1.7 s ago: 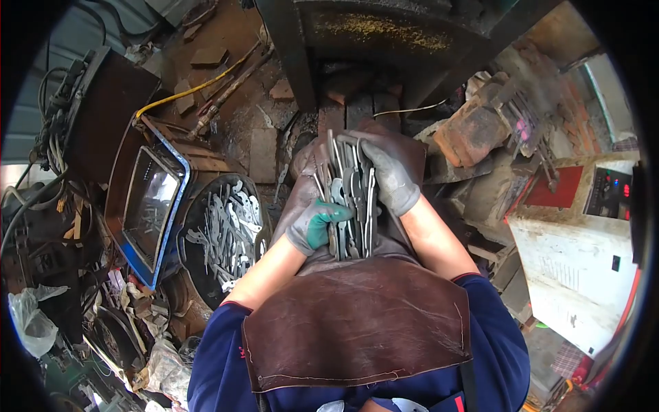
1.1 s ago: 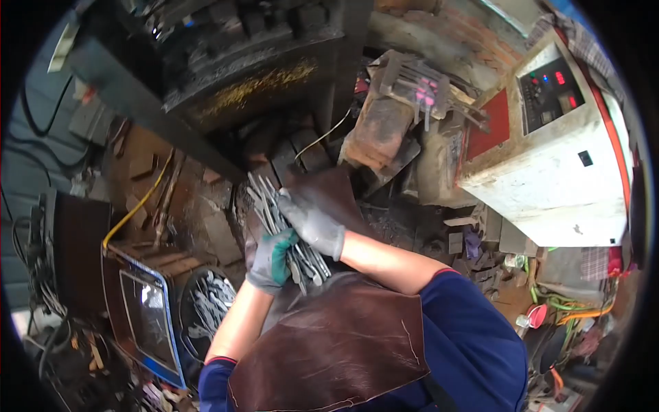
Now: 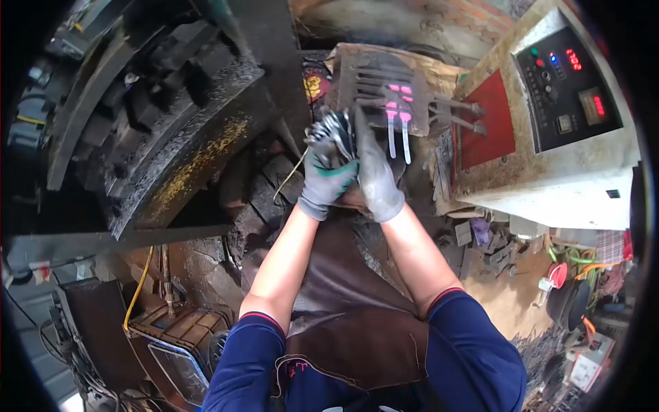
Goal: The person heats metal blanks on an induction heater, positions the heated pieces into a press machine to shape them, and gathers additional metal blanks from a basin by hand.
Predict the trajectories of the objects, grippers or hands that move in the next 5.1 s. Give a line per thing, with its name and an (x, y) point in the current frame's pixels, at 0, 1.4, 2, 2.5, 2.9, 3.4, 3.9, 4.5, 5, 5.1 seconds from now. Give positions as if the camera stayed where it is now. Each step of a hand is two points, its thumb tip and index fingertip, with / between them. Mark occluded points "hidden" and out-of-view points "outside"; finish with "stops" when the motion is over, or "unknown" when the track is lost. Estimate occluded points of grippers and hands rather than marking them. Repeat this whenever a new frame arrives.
bundle of flat metal blanks: (333, 136) (296, 345) (298, 348) (274, 334) (280, 335) (270, 350) (272, 348) (268, 348) (258, 349) (257, 349)
flat metal blank: (391, 124) (391, 124) (391, 124) (391, 124) (391, 124) (391, 124) (391, 124) (320, 180) (114, 140) (113, 139)
flat metal blank: hidden hidden hidden (270, 324) (268, 310) (366, 157) (359, 127) stops
left hand: (357, 165)/(339, 129) (293, 355)/(308, 315) (295, 356)/(307, 316) (275, 339)/(272, 302) (274, 339)/(278, 302) (266, 356)/(259, 322) (270, 353)/(262, 321) (263, 353)/(261, 320) (256, 355)/(252, 320) (255, 355)/(251, 319)
right hand: (357, 140)/(353, 112) (275, 304)/(263, 281) (274, 318)/(257, 311) (304, 339)/(309, 324) (318, 314)/(320, 308) (373, 198)/(369, 188) (373, 153)/(365, 159) (337, 221)/(338, 222) (128, 148)/(128, 159) (126, 147)/(126, 158)

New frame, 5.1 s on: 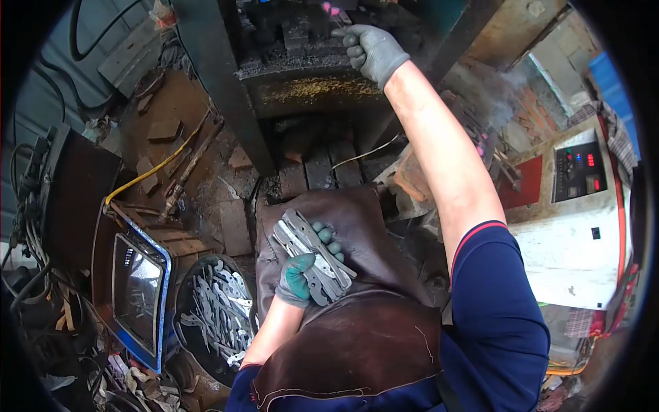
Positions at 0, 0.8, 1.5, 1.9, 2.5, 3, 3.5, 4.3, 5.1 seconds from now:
bundle of flat metal blanks: (312, 256) (315, 260) (328, 254) (325, 254) (316, 257) (326, 256) (321, 256) (315, 255) (333, 254)
flat metal blank: (338, 15) hidden hidden hidden (124, 175) hidden hidden hidden hidden
flat metal blank: (480, 152) (480, 152) (480, 152) (480, 152) (479, 155) (478, 158) (378, 47) hidden hidden
flat metal blank: hidden (321, 240) (471, 162) (462, 144) (465, 147) stops
left hand: (313, 259)/(320, 225) (314, 257)/(321, 224) (330, 256)/(333, 223) (326, 255)/(330, 223) (321, 256)/(332, 230) (327, 258)/(330, 224) (323, 257)/(330, 225) (314, 256)/(323, 221) (334, 254)/(336, 221)
right hand: (345, 28)/(335, 33) (346, 266)/(356, 257) (468, 184)/(460, 180) (457, 150)/(448, 157) (208, 160)/(199, 150) (475, 171)/(465, 172) (398, 72)/(387, 79) (363, 191)/(361, 207) (471, 179)/(465, 182)

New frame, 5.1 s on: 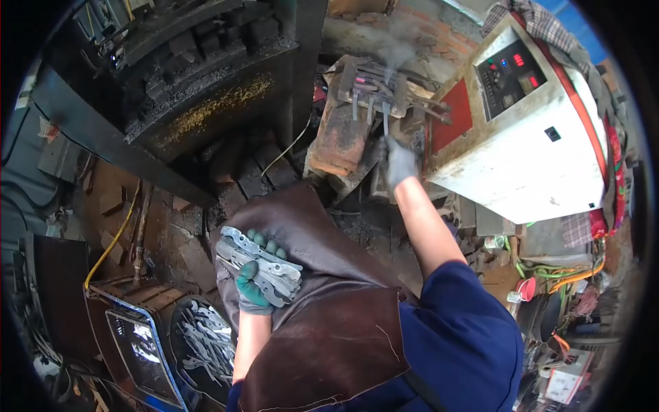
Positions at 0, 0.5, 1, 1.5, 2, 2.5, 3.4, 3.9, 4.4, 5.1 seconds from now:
bundle of flat metal blanks: (258, 266) (250, 265) (257, 266) (253, 268) (248, 269) (245, 271) (250, 269) stops
flat metal blank: (355, 102) (355, 102) (356, 101) (356, 100) (192, 55) hidden hidden hidden (182, 51) hidden
flat metal blank: hidden hidden hidden hidden hidden hidden (346, 126) (355, 106) stops
left hand: (256, 267)/(252, 233) (249, 268)/(249, 234) (257, 270)/(263, 251) (253, 270)/(249, 237) (249, 271)/(247, 237) (243, 273)/(244, 236) unknown
right hand: (388, 133)/(382, 138) (242, 67)/(238, 81) (110, 242)/(106, 228) (358, 112)/(354, 115) (209, 63)/(203, 70) (242, 116)/(240, 136) (351, 151)/(344, 151) (360, 113)/(354, 116) (197, 55)/(185, 63) (366, 124)/(360, 127)

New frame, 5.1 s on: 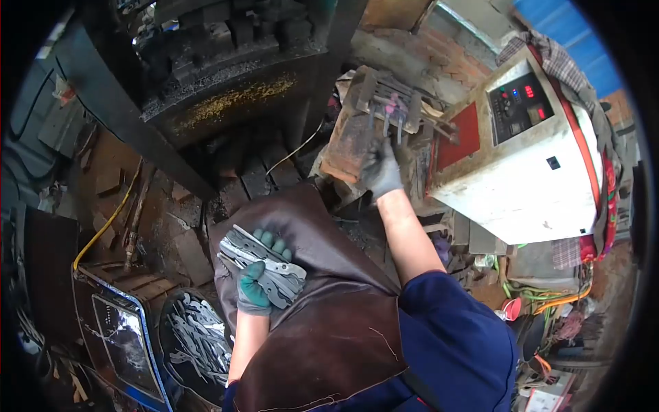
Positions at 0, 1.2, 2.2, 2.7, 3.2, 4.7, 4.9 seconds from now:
flat metal blank: (388, 117) hidden hidden hidden (215, 54) hidden hidden
flat metal blank: (401, 126) (401, 126) (401, 126) (401, 126) hidden (225, 38) hidden
flat metal blank: hidden hidden (386, 136) (389, 123) hidden hidden hidden
right hand: (381, 137)/(375, 139) (251, 75)/(247, 93) (397, 168)/(390, 164) (381, 131)/(375, 134) (223, 80)/(209, 83) (230, 38)/(231, 49) (241, 41)/(236, 61)

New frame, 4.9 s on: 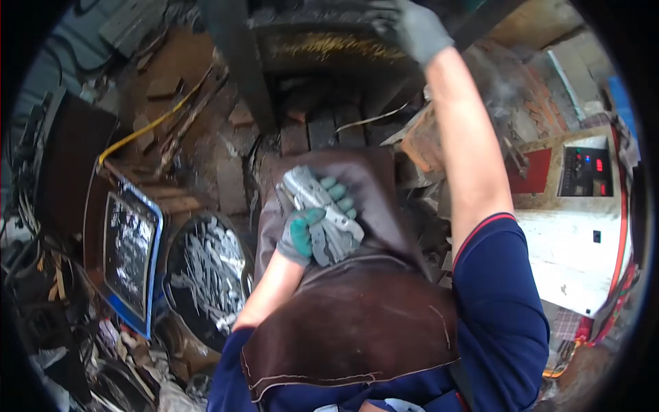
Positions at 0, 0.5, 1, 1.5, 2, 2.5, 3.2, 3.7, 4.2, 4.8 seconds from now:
bundle of flat metal blanks: (320, 213) (330, 221) (335, 227) (343, 229) (339, 221) (340, 219) (326, 219) (335, 217) (331, 217) (325, 216)
flat metal blank: (468, 115) (468, 115) (468, 115) (468, 115) (468, 115) (468, 115) (469, 116) (469, 116) (421, 25) hidden
flat metal blank: hidden hidden (354, 228) (372, 222) (432, 146) (486, 143) stops
left hand: (321, 213)/(331, 180) (331, 214)/(344, 199) (343, 225)/(362, 206) (346, 227)/(364, 200) (342, 218)/(352, 185) (343, 219)/(351, 186) (331, 215)/(342, 189) (342, 217)/(347, 187) (336, 215)/(346, 187) (331, 214)/(342, 185)
right hand: outside/(376, 8) (316, 194)/(335, 175) (333, 178)/(349, 174) (355, 177)/(362, 179) (441, 196)/(430, 194) (485, 147)/(475, 145) (287, 57)/(274, 52) (458, 128)/(455, 128) (432, 63)/(422, 60) outside/(371, 2)

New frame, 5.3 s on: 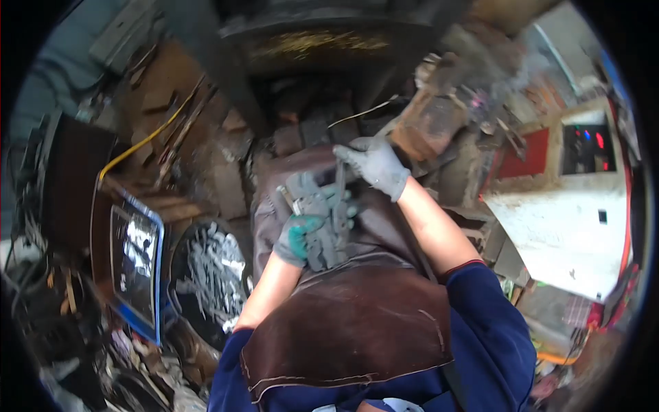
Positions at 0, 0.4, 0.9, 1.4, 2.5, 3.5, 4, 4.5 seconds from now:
bundle of flat metal blanks: (313, 220) (328, 216) (327, 214) (319, 212) (319, 215) (312, 213) stops
flat metal blank: (472, 111) (472, 111) (472, 111) (472, 111) (474, 112) outside outside hidden
flat metal blank: (340, 196) (402, 168) (458, 122) (461, 101) (461, 101) hidden hidden hidden
left hand: (319, 223)/(341, 189) (331, 215)/(341, 184) (331, 216)/(340, 186) (323, 215)/(335, 183) (324, 218)/(333, 185) (318, 218)/(329, 186) (316, 217)/(328, 184) (312, 216)/(326, 183)
right hand: (332, 155)/(337, 163) (445, 150)/(433, 150) (454, 146)/(451, 139) (394, 21)/(379, 28) (471, 124)/(459, 120) (392, 39)/(382, 45) outside outside/(343, 2)

